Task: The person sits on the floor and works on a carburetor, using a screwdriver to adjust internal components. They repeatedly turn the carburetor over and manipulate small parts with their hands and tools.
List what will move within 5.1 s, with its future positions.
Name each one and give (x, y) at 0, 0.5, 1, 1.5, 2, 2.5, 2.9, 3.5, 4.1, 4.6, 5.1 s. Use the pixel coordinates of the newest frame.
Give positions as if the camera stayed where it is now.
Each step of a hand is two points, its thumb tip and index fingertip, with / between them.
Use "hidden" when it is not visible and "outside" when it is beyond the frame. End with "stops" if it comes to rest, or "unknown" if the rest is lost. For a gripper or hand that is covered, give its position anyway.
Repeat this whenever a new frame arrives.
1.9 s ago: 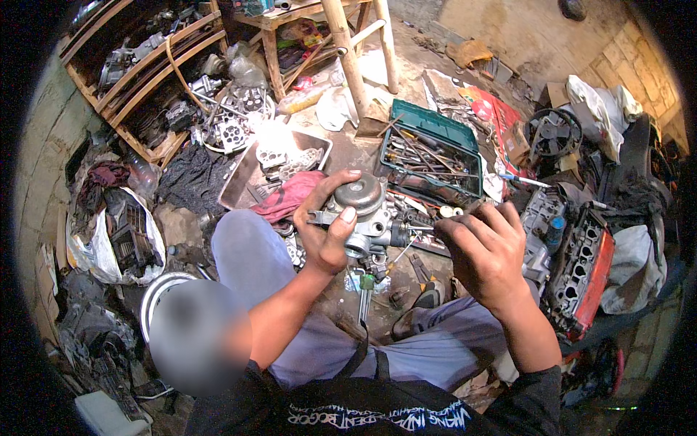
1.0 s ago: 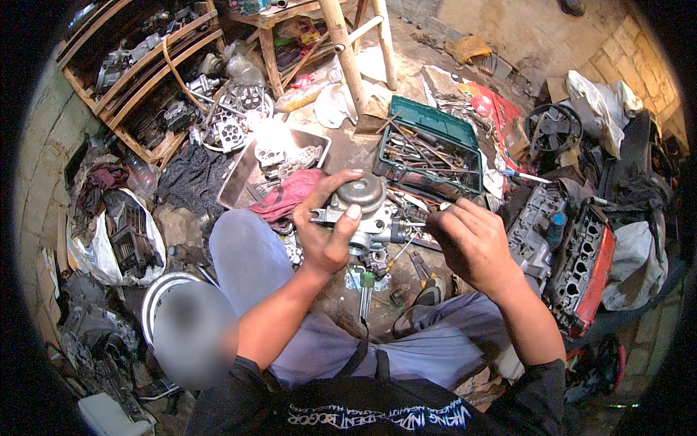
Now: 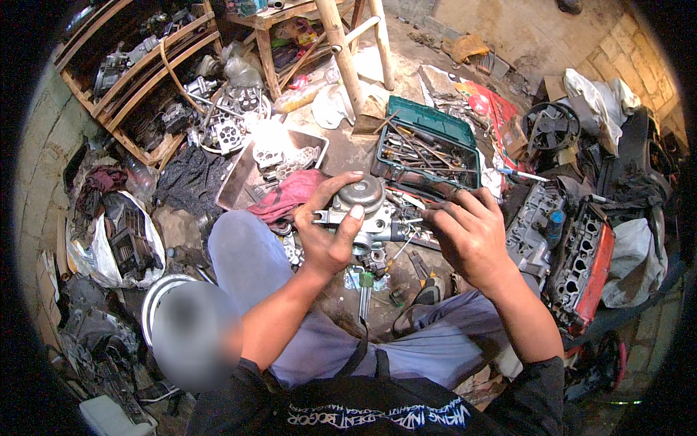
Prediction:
silver metal carburetor: (364, 216) (362, 214) (362, 214) (357, 215) (366, 208) (384, 221) (375, 213) (355, 197) (354, 196) (351, 198) (359, 197)
L-shaped metal hex key: (417, 221) (416, 220) (415, 222) (417, 192) (451, 188) (450, 194) (427, 189) (407, 217) (406, 213) (405, 210) (402, 208)
left hand: (360, 209)/(355, 176) (356, 206)/(352, 174) (356, 209)/(356, 176) (337, 191)/(340, 174) (344, 178)/(379, 187) (371, 185)/(400, 195) (359, 188)/(381, 176) (342, 188)/(342, 155) (346, 193)/(332, 159) (336, 201)/(337, 182) (356, 194)/(336, 163)
right hand: (441, 230)/(432, 214) (439, 230)/(432, 217) (438, 237)/(428, 222) (435, 210)/(429, 193) (454, 179)/(448, 191) (459, 179)/(456, 178) (439, 204)/(426, 191) (426, 230)/(424, 217) (426, 230)/(423, 214) (423, 224)/(420, 208) (418, 217)/(415, 205)

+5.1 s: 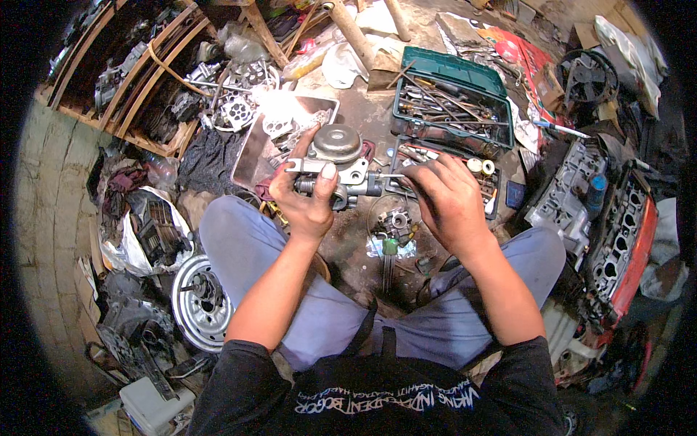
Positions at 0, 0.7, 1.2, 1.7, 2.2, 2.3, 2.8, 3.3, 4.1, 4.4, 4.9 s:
silver metal carburetor: (339, 168) (342, 170) (342, 170) (351, 172) (392, 206) (395, 209) (399, 216) (395, 217) (383, 186) (376, 183) (368, 183)
L-shaped metal hex key: (399, 175) (398, 175) (396, 179) (401, 191) (435, 206) (437, 219) (435, 208) (427, 216) (427, 195) (424, 198) (413, 197)
left hand: (331, 167)/(310, 133) (334, 167)/(315, 137) (335, 167)/(316, 135) (339, 162)/(334, 140) (381, 164)/(414, 172) (388, 166)/(418, 173) (396, 169)/(419, 177) (393, 167)/(412, 179) (363, 168)/(365, 157) (371, 178)/(354, 139) (370, 200)/(340, 142)
right hand: (420, 186)/(413, 171) (424, 186)/(414, 170) (419, 197)/(408, 176) (408, 204)/(400, 194) (451, 129)/(423, 119) (450, 128)/(420, 119) (450, 119)/(427, 117) (430, 119)/(405, 134) (455, 126)/(442, 124) (440, 138)/(432, 135) (423, 152)/(413, 144)

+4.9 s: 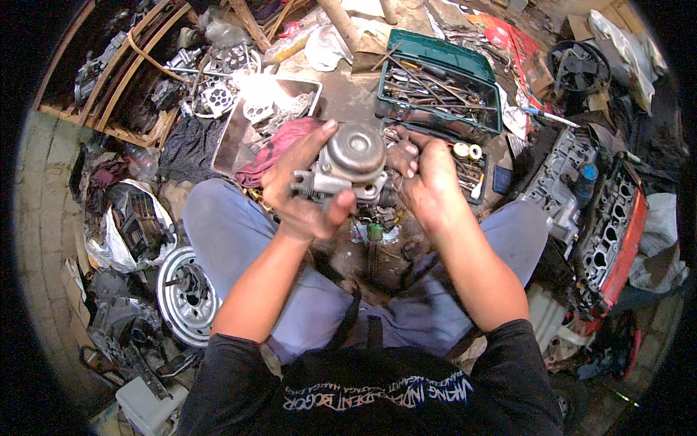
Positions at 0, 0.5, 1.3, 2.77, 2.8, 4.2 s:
silver metal carburetor: (351, 169) (325, 159) (370, 196) (349, 169) (348, 171) (349, 180)
L-shaped metal hex key: (399, 183) (437, 112) (455, 133) (411, 140) (411, 138) (387, 170)
left hand: (354, 187)/(321, 125) (287, 125)/(329, 119) (351, 148)/(398, 169) (316, 128)/(344, 132) (315, 129)/(344, 133) (316, 138)/(330, 140)
right hand: (410, 136)/(398, 128) (452, 107)/(454, 104) (442, 145)/(421, 148) (421, 134)/(406, 148) (422, 133)/(407, 148) (404, 175)/(394, 161)

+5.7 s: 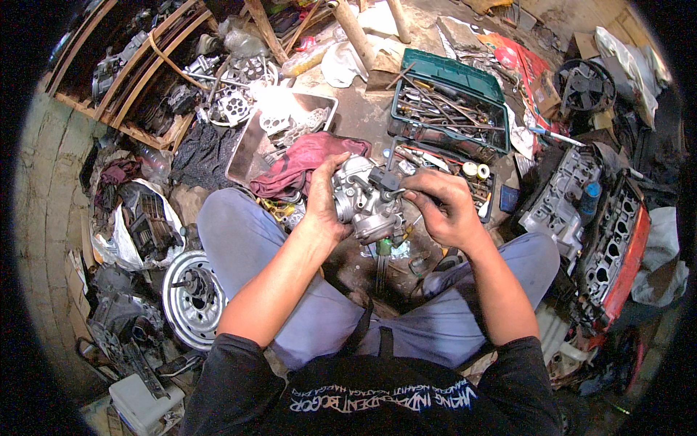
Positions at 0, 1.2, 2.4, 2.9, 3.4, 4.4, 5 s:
silver metal carburetor: (366, 198) (357, 197) (349, 188) (346, 186) (344, 185) (353, 187) (359, 190)
L-shaped metal hex key: (399, 192) (392, 196) (390, 173) (391, 172) (390, 172) (390, 168) (396, 187)
left hand: (344, 152)/(369, 161) (340, 155)/(355, 162) (308, 155)/(322, 152) (304, 159)/(315, 158) (301, 160)/(316, 154) (315, 145)/(335, 145) (328, 146)/(347, 150)
right hand: (412, 197)/(404, 187) (417, 208)/(401, 191) (394, 188)/(396, 178) (396, 183)/(393, 181) (394, 181)/(387, 191) (414, 191)/(411, 178) (411, 200)/(401, 183)

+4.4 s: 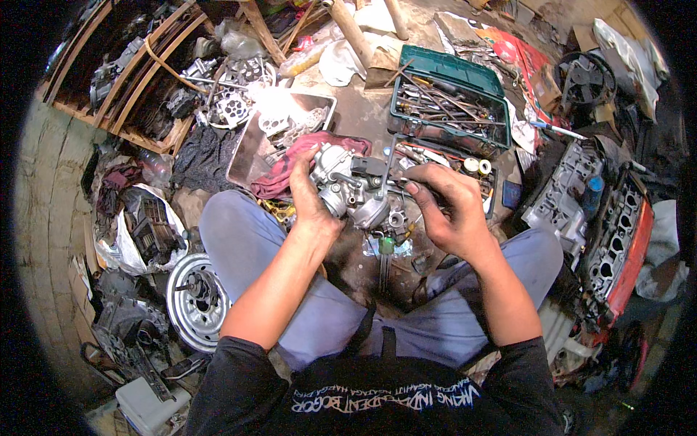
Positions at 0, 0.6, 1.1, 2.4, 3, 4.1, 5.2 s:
silver metal carburetor: (353, 186) (358, 189) (356, 193) (347, 201) (357, 199) (358, 191) (339, 192)
L-shaped metal hex key: (389, 167) (395, 186) (393, 192) (434, 220) hidden (388, 180) (372, 185)
left hand: (313, 145)/(333, 145) (326, 146)/(346, 149) (329, 150)/(347, 154) (320, 170)/(333, 170) (339, 165)/(350, 170) (322, 153)/(341, 150) (297, 159)/(315, 153)
right hand: (413, 190)/(410, 177) (411, 199)/(400, 182) (420, 203)/(402, 188) (434, 221)/(436, 220) (404, 210)/(408, 207) (403, 186)/(401, 173) (391, 194)/(384, 183)

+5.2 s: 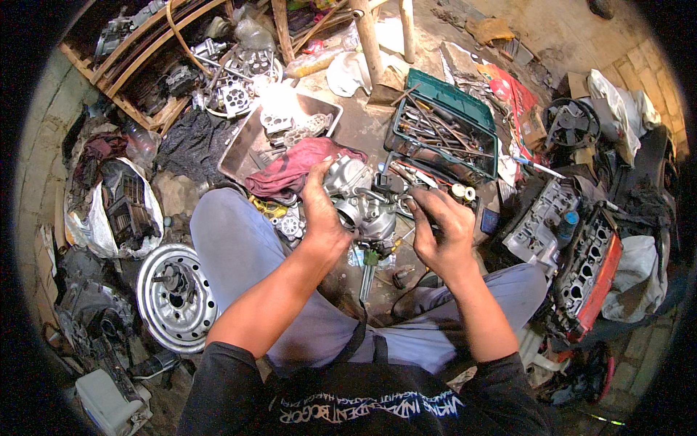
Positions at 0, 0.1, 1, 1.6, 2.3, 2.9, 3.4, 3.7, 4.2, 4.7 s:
L-shaped metal hex key: (401, 196) (401, 196) (399, 202) (399, 203) (401, 204) (418, 210) (422, 209) (421, 210) (420, 213) (414, 214)
right hand: (416, 207)/(414, 195) (414, 210)/(412, 194) (411, 209)/(409, 201) (408, 211)/(404, 209) (404, 219)/(392, 210) (441, 221)/(431, 206) (439, 223)/(436, 210) (435, 225)/(434, 213) (449, 232)/(435, 210) (442, 235)/(427, 212)

